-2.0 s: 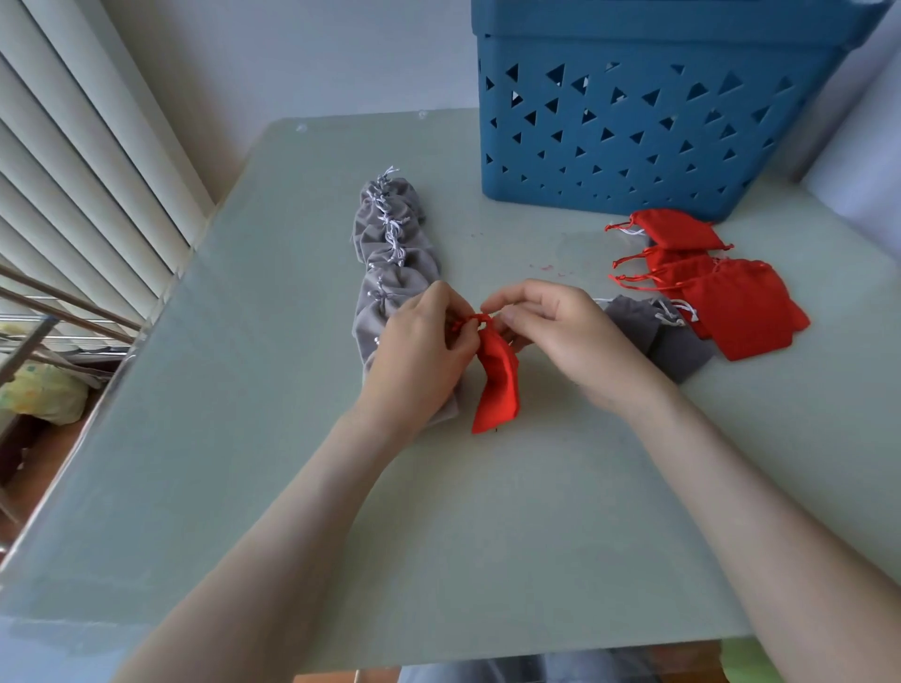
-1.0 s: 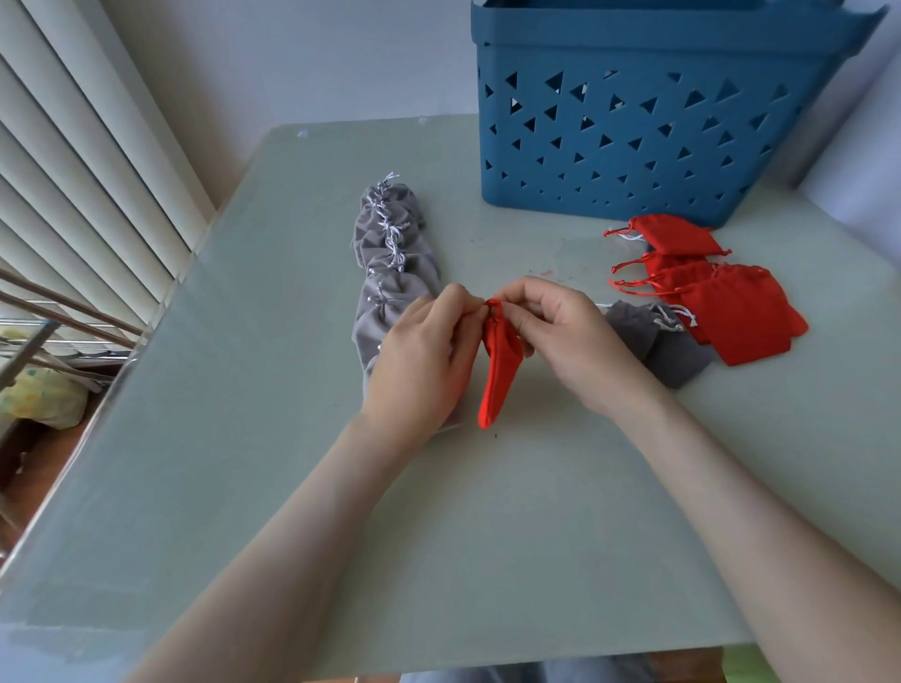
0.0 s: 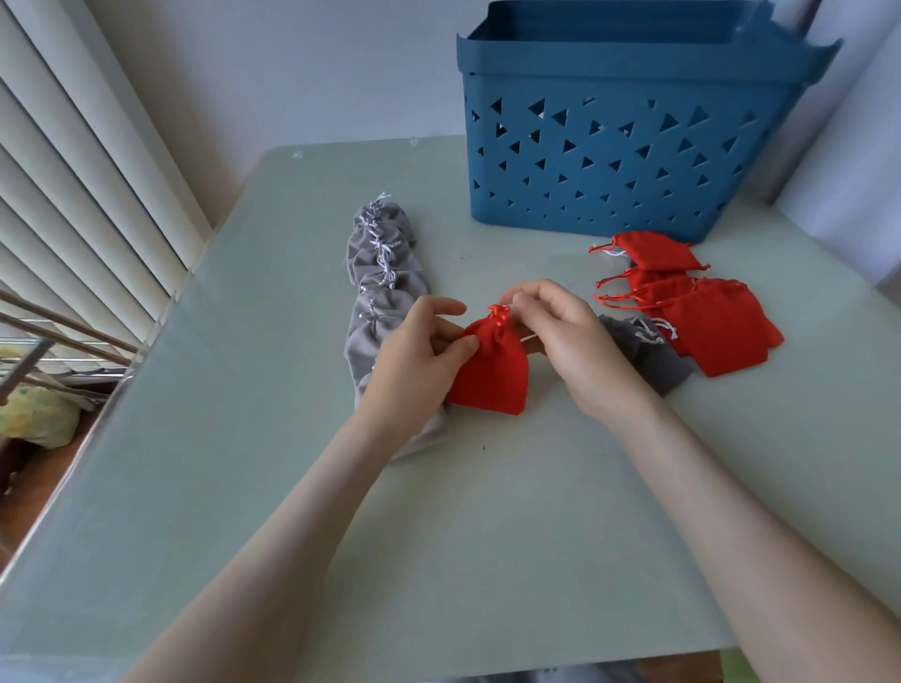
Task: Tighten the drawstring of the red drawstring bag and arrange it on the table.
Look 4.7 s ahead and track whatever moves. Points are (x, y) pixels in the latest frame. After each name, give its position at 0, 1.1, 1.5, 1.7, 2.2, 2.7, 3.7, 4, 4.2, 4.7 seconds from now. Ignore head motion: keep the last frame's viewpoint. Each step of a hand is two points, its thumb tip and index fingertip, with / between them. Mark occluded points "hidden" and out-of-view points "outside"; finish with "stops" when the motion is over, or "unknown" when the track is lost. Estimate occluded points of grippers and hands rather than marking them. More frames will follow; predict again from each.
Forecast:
red drawstring bag: (493, 366) (495, 295) stops
red drawstring bag: (719, 327) (718, 309) (718, 322) (741, 294) (520, 341) (505, 364) (498, 355) (500, 372) (502, 387) (532, 421)
left hand: (475, 335)/(468, 308) (591, 313)/(590, 284) (607, 322)/(569, 313) (606, 293)/(578, 327) (451, 275)/(491, 274) (440, 293)/(472, 322) (419, 289)/(459, 311) (444, 303)/(469, 324) (494, 360)/(504, 376) (543, 375)/(569, 409)
right hand: (515, 295)/(500, 304) (694, 323)/(738, 295) (736, 300)/(747, 293) (753, 263)/(744, 264) (516, 308)/(522, 282) (548, 290)/(527, 307) (568, 295)/(561, 308) (581, 282)/(572, 295) (547, 270)/(537, 296) (497, 331)/(501, 349)

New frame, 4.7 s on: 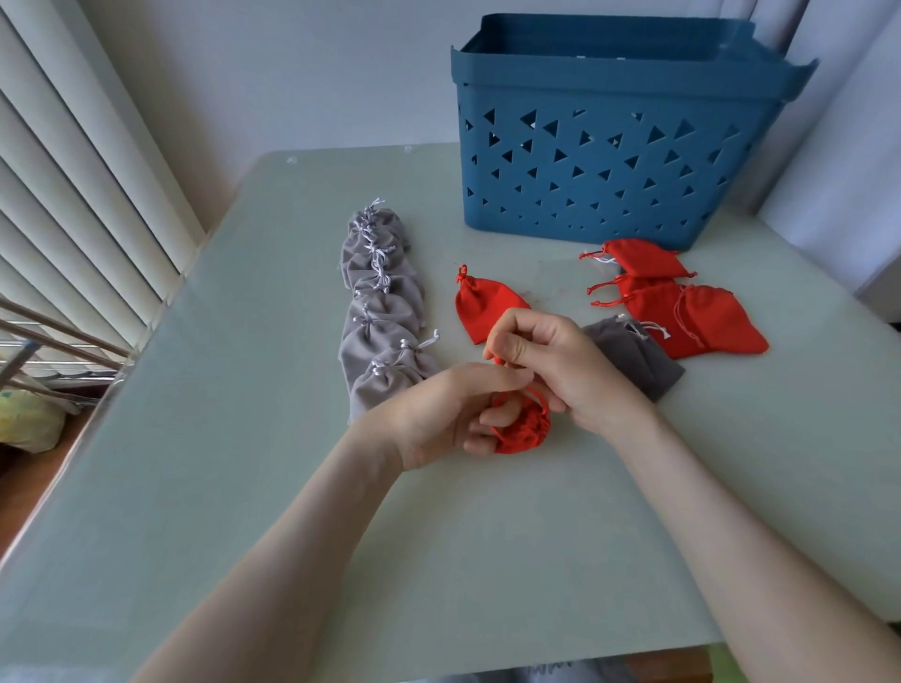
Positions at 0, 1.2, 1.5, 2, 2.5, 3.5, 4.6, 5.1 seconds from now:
red drawstring bag: (522, 423) (498, 402) (524, 404) (523, 409) (525, 410) (509, 385) (494, 421) (483, 423)
left hand: (533, 378)/(559, 412) (474, 316)/(493, 336) (489, 343)/(496, 345) (481, 337)/(463, 338) (485, 337)/(476, 338) (429, 342)/(450, 355) (472, 334)/(463, 342) (479, 332)/(468, 357)
right hand: (489, 336)/(493, 354) (491, 357)/(478, 332) (504, 352)/(479, 327) (484, 346)/(467, 342) (494, 344)/(473, 343) (557, 319)/(548, 334) (487, 348)/(468, 319) (483, 346)/(472, 334)

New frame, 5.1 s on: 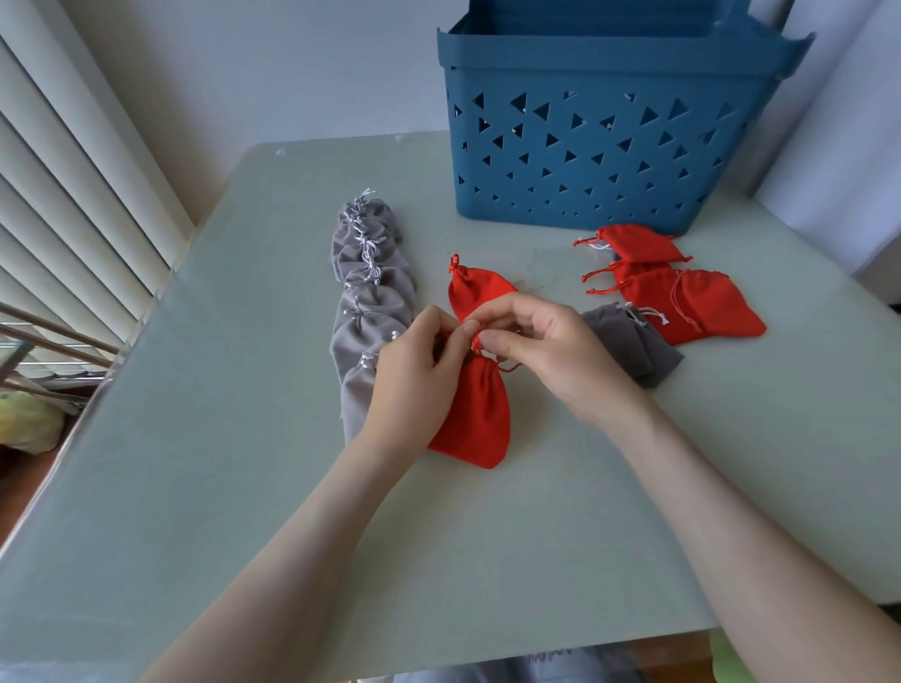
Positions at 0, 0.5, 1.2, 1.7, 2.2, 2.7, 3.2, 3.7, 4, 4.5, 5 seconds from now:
red drawstring bag: (476, 414) (486, 424) (498, 418) (520, 403) (498, 394) (477, 388) (492, 400) (492, 405) (481, 409) (486, 417) (496, 407)
left hand: (471, 322)/(460, 348) (474, 316)/(466, 336) (492, 355)/(490, 366) (508, 343)/(493, 357) (495, 330)/(504, 335) (456, 309)/(476, 313) (465, 327)/(460, 328) (459, 328)/(485, 327) (460, 327)/(468, 331) (477, 336)/(477, 347) (473, 326)/(479, 339)
right hand: (475, 337)/(463, 324) (479, 336)/(471, 300) (480, 332)/(489, 307) (483, 314)/(485, 283) (477, 295)/(481, 334) (484, 317)/(486, 355) (483, 323)/(479, 340) (477, 343)/(473, 334) (470, 345)/(465, 312) (470, 342)/(479, 339) (481, 333)/(482, 333)

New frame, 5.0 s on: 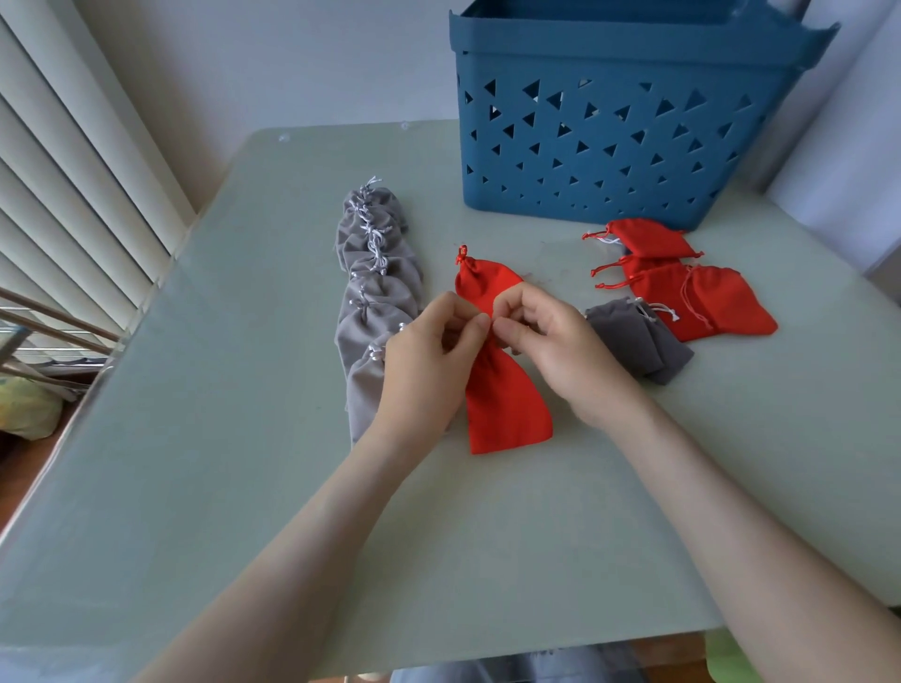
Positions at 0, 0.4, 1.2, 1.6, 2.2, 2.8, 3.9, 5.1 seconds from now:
red drawstring bag: (504, 401) (501, 417) (515, 387) (528, 392) (513, 397) (505, 381) (486, 376) (503, 324)
left hand: (482, 319)/(488, 332) (486, 337)/(496, 354) (477, 306)/(485, 325) (491, 319)/(497, 323) (481, 331)/(483, 336) (474, 327)/(469, 324) (479, 306)/(451, 298) (460, 277)/(473, 284)
right hand: (490, 326)/(492, 325) (491, 330)/(492, 334) (484, 327)/(484, 330) (502, 329)/(493, 340) (489, 337)/(490, 340) (516, 305)/(488, 306) (493, 308)/(487, 318) (492, 296)/(481, 301)

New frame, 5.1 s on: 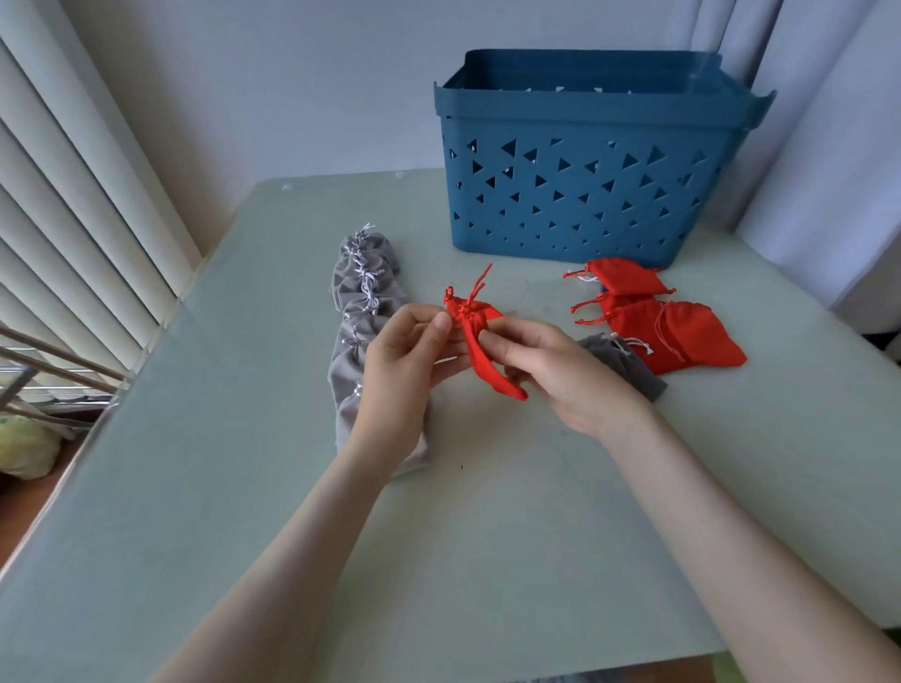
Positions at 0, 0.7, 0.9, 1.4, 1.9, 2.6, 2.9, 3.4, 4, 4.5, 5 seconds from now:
red drawstring bag: (486, 359) (477, 327) stops
red drawstring bag: (700, 335) (700, 335) (700, 335) (692, 314) (526, 333) (463, 386) (464, 393) (463, 393) (466, 392) (484, 462) (483, 457)
left hand: (443, 316)/(455, 323) (459, 295)/(479, 281) (547, 318)/(567, 312) (593, 335)/(602, 331) (478, 283)/(524, 306) (421, 323)/(454, 334) (422, 327)/(450, 340) (399, 324)/(429, 331) (390, 325)/(403, 341) (486, 403)/(521, 415) (493, 372)/(514, 416)
right hand: (474, 334)/(464, 339) (528, 305)/(519, 315) (626, 300)/(606, 304) (719, 332)/(713, 325) (559, 334)/(542, 273) (481, 330)/(472, 337) (491, 324)/(483, 342) (503, 333)/(488, 331) (540, 315)/(529, 337) (482, 353)/(478, 350) (469, 352)/(462, 353)

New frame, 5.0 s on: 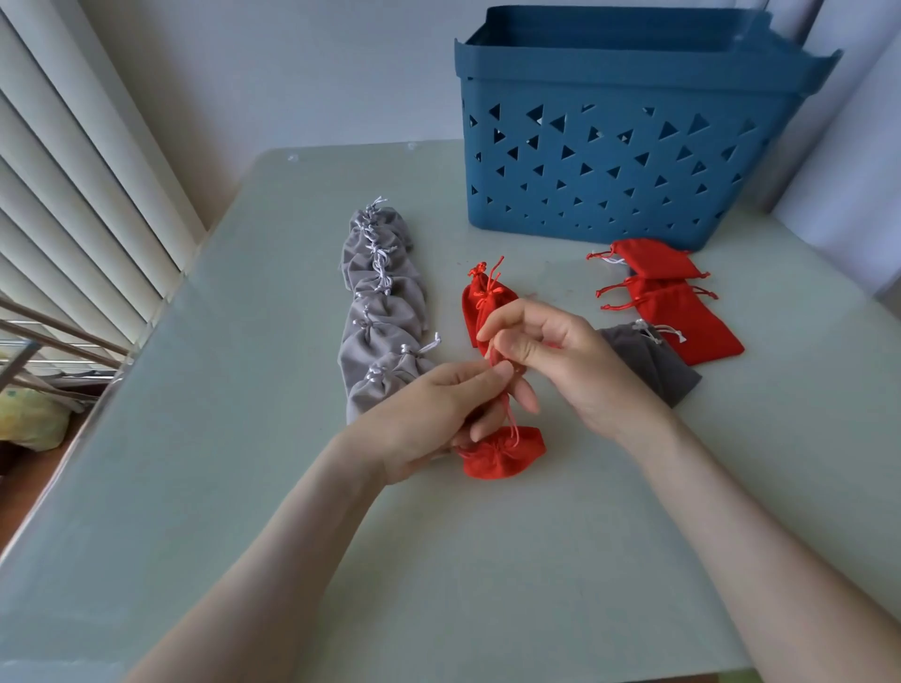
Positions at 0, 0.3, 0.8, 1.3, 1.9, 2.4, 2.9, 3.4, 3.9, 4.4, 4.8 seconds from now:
red drawstring bag: (503, 452) (497, 433) (506, 411) (519, 415) (503, 421) (496, 360) (493, 404) (498, 390) (513, 403) (524, 402) (476, 395)
left hand: (516, 361)/(538, 409) (481, 339)/(505, 378) (462, 319)/(481, 345) (467, 344)/(462, 349) (477, 335)/(487, 334) (425, 312)/(449, 340) (469, 316)/(468, 317) (489, 342)/(481, 317) (482, 349)/(503, 354) (500, 346)/(496, 361) (467, 327)/(484, 340)
right hand: (489, 339)/(482, 340) (499, 338)/(491, 308) (484, 370)/(468, 336) (489, 353)/(468, 335) (500, 331)/(490, 338) (577, 301)/(594, 303) (481, 363)/(484, 360) (490, 338)/(494, 337) (482, 335)/(479, 329) (498, 306)/(476, 322) (471, 358)/(468, 362)

